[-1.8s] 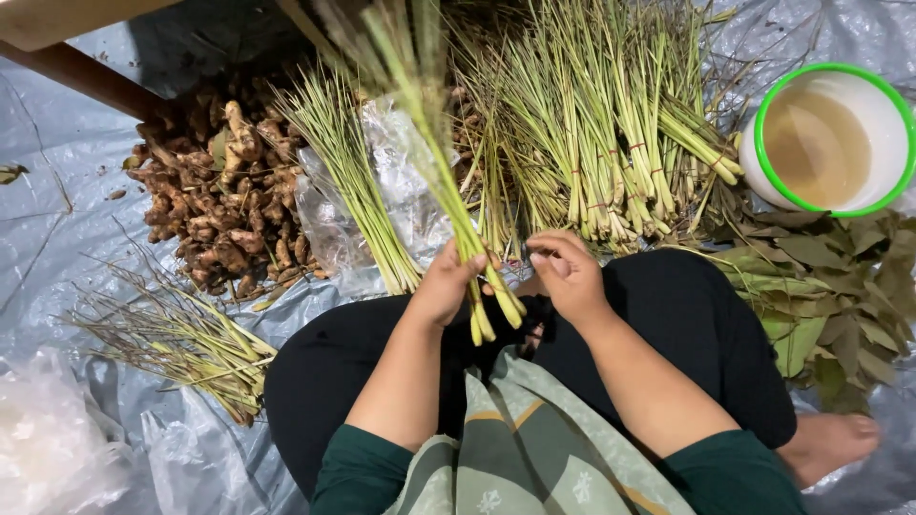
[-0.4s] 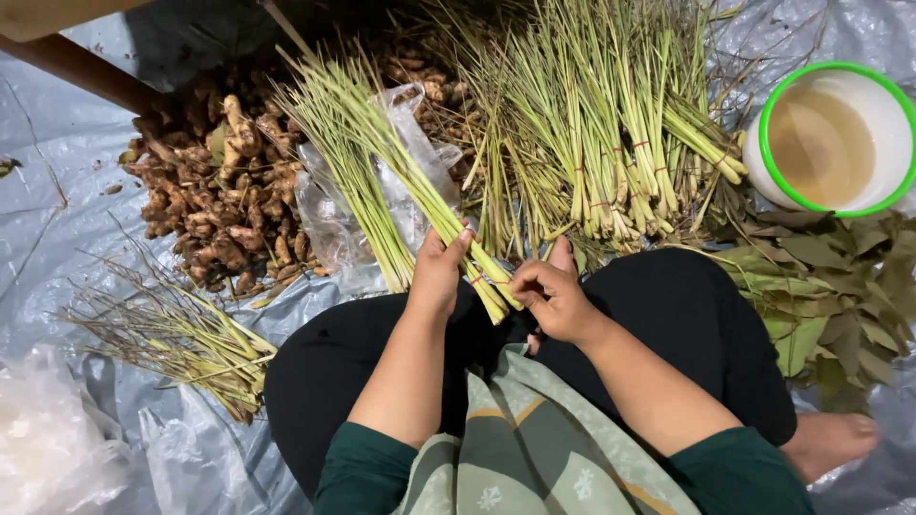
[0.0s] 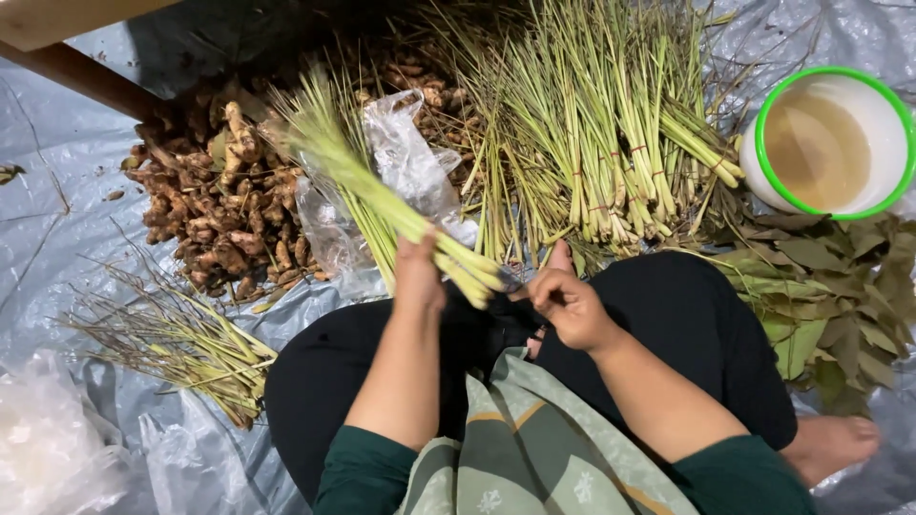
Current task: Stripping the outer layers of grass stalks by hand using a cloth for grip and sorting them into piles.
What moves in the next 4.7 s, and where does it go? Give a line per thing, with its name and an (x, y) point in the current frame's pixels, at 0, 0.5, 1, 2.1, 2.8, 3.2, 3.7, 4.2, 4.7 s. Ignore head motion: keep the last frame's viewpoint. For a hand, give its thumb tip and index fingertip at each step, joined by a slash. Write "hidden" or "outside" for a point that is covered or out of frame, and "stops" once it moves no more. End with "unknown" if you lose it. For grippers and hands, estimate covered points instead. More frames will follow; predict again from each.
small lemongrass bundle: (375, 193) (394, 149) (426, 149) (402, 156) (308, 174) (362, 148) (447, 118) (621, 91) hidden
left hand: (426, 232)/(422, 221) (448, 233)/(442, 223) (478, 244)/(465, 237) (451, 236)/(452, 211) (384, 218)/(379, 200) (427, 224)/(424, 204) (488, 247)/(475, 214) (490, 259)/(488, 242) (495, 252)/(496, 241)
right hand: (528, 301)/(534, 303) (513, 251)/(512, 241) (474, 276)/(470, 256) (473, 284)/(474, 281) (488, 289)/(491, 302) (493, 271)/(500, 266) (501, 254)/(504, 224) (591, 174)/(602, 160) (553, 211)/(556, 202)

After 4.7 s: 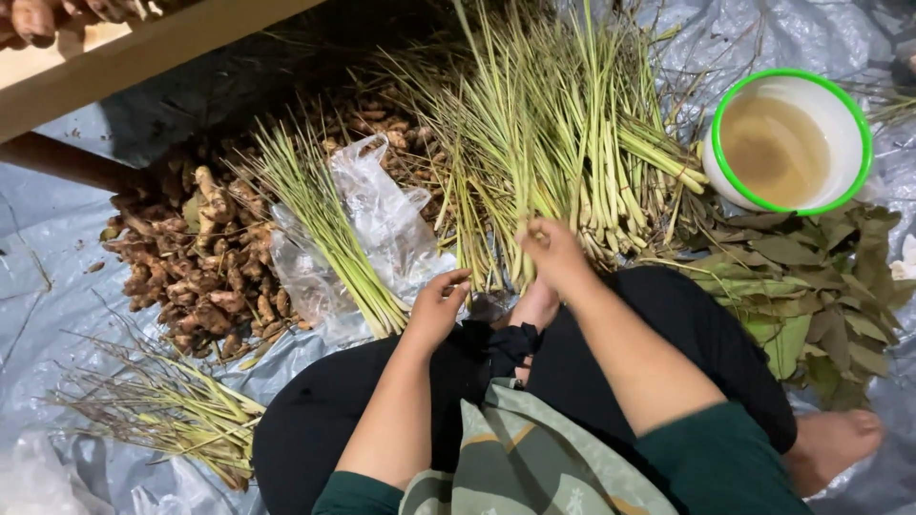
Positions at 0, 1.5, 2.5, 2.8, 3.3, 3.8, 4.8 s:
small lemongrass bundle: (515, 143) (396, 219) (431, 213) (409, 207) (398, 209) (356, 222) (459, 184)
left hand: (468, 286)/(469, 274) (439, 272)/(449, 275) (467, 290)/(463, 270) (458, 287)/(456, 259) (449, 283)/(444, 265) (423, 275)/(418, 260) (477, 285)/(461, 250)
right hand: (520, 241)/(523, 231) (465, 317)/(480, 328) (470, 311)/(477, 317) (462, 324)/(471, 311) (462, 311)/(470, 321) (471, 322)/(474, 331) (481, 291)/(480, 280)

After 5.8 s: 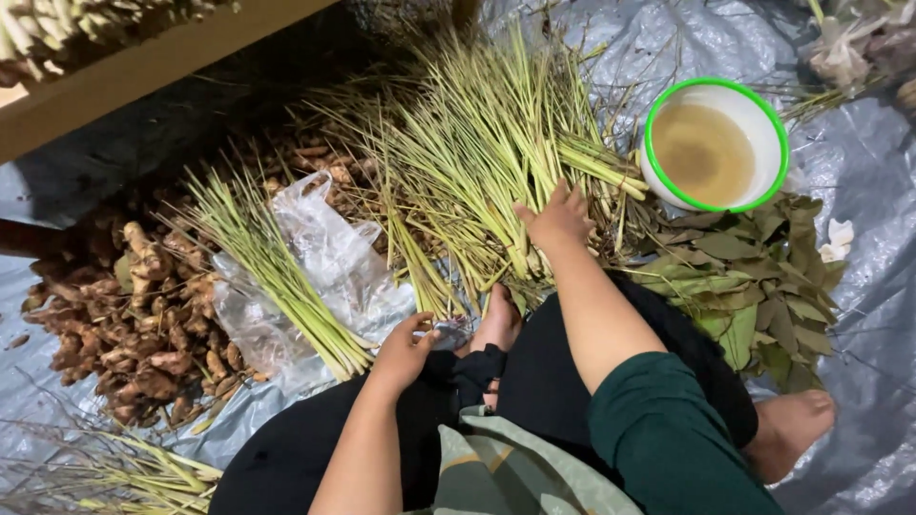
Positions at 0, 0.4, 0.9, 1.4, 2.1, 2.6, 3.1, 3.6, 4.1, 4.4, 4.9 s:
small lemongrass bundle: (532, 143) (550, 134) hidden hidden hidden hidden hidden hidden hidden hidden hidden
bunch of lemongrass stalks: hidden hidden (517, 166) (385, 207) (389, 230) (383, 235) (357, 238) (305, 274) (283, 257) (316, 240) (332, 258)
left hand: (438, 333)/(432, 319) (440, 332)/(434, 318) (441, 326)/(441, 328) (454, 301)/(457, 285) (430, 303)/(430, 299) (429, 306)/(430, 301) (399, 297)/(408, 293) (361, 299)/(368, 289) (349, 297)/(358, 292) (375, 293)/(391, 318) (418, 298)/(430, 312)
right hand: (518, 202)/(563, 181) (569, 196)/(584, 167) (550, 230)/(559, 233) (452, 325)/(463, 304) (427, 333)/(431, 323) (431, 325)/(434, 319) (434, 336)/(436, 344) (426, 344)/(437, 349) (457, 318)/(455, 321) (447, 309)/(438, 306) (478, 324)/(477, 290)

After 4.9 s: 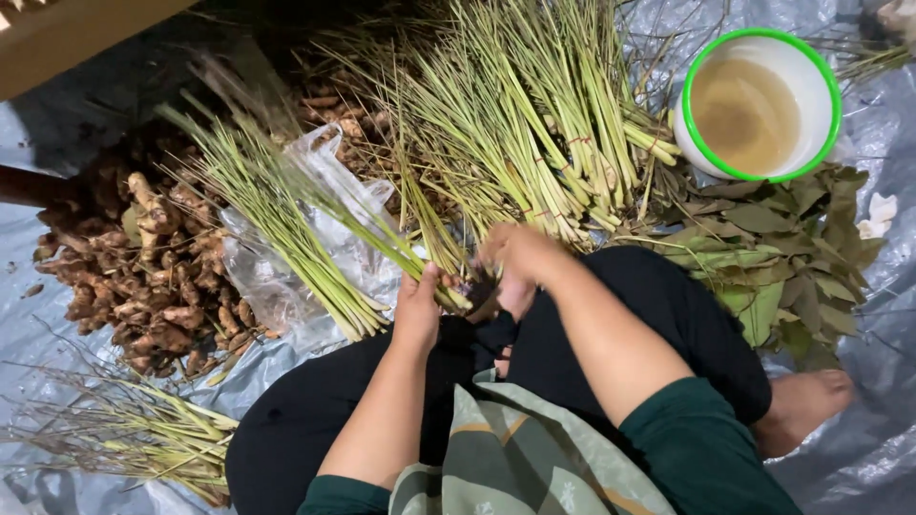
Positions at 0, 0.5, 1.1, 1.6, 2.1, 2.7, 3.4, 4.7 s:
bunch of lemongrass stalks: (343, 215) (341, 199) (373, 194) (344, 194) (312, 211) (224, 254) (309, 202) (362, 199)
left hand: (431, 259)/(444, 275) (436, 264)/(447, 259) (431, 262)/(433, 269) (405, 257)/(418, 272) (383, 258)/(399, 269) (310, 259)/(331, 265) (400, 263)/(402, 274) (436, 271)/(429, 272)
right hand: (492, 288)/(492, 253) (520, 215)/(530, 211) (447, 290)/(441, 286) (452, 296)/(449, 304) (462, 283)/(455, 301) (475, 268)/(472, 276) (514, 208)/(523, 199) (439, 288)/(437, 288)

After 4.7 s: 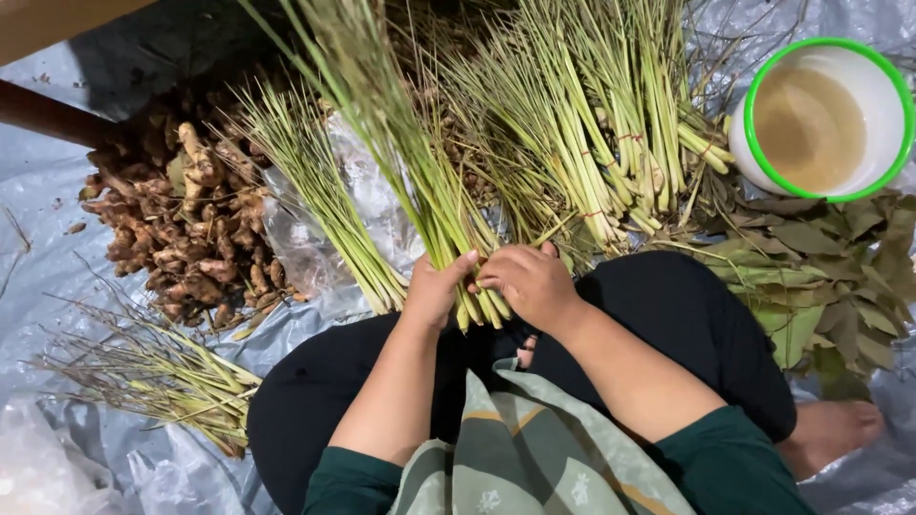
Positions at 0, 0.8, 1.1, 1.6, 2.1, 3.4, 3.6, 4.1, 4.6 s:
bunch of lemongrass stalks: (415, 172) (347, 180) (331, 192) (388, 184) (328, 192) (385, 184) (377, 193) (385, 189) (398, 183)
left hand: (476, 253)/(467, 254) (419, 233)/(413, 235) (416, 229)/(395, 254) (438, 244)/(447, 243) (400, 227)/(406, 223) (492, 270)/(484, 277) (493, 265)/(486, 263) (500, 270)/(481, 269) (476, 254)/(464, 249)
right hand: (481, 270)/(479, 269) (487, 273)/(498, 293) (496, 274)/(497, 292) (496, 286)/(505, 310) (500, 295)/(505, 307) (607, 164)/(617, 144) (609, 174)/(618, 145) (596, 163)/(588, 160) (480, 280)/(486, 263)

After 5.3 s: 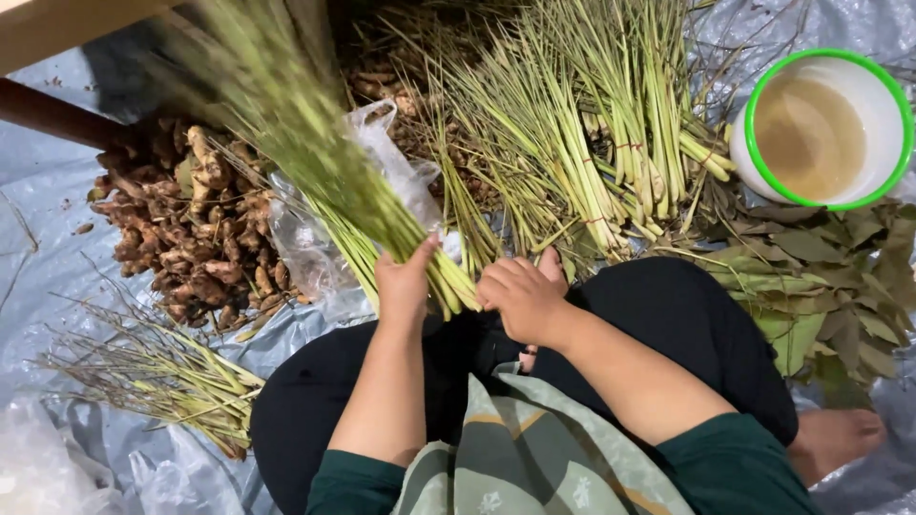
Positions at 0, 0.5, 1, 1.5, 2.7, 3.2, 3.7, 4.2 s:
bunch of lemongrass stalks: (351, 186) (331, 202) (295, 216) (300, 206) (401, 184) (397, 196) (417, 201) (386, 202)
left hand: (433, 241)/(418, 244) (423, 213)/(388, 253) (393, 238)/(389, 244) (395, 234)/(387, 225) (482, 279)/(467, 271) (471, 263)/(455, 257) (487, 271)/(462, 262) (454, 260)/(440, 257)
right hand: (476, 296)/(489, 301) (492, 292)/(493, 313) (483, 286)/(489, 302) (468, 284)/(465, 273) (641, 162)/(652, 154) (504, 278)/(489, 282) (485, 278)/(479, 280) (500, 295)/(512, 314)

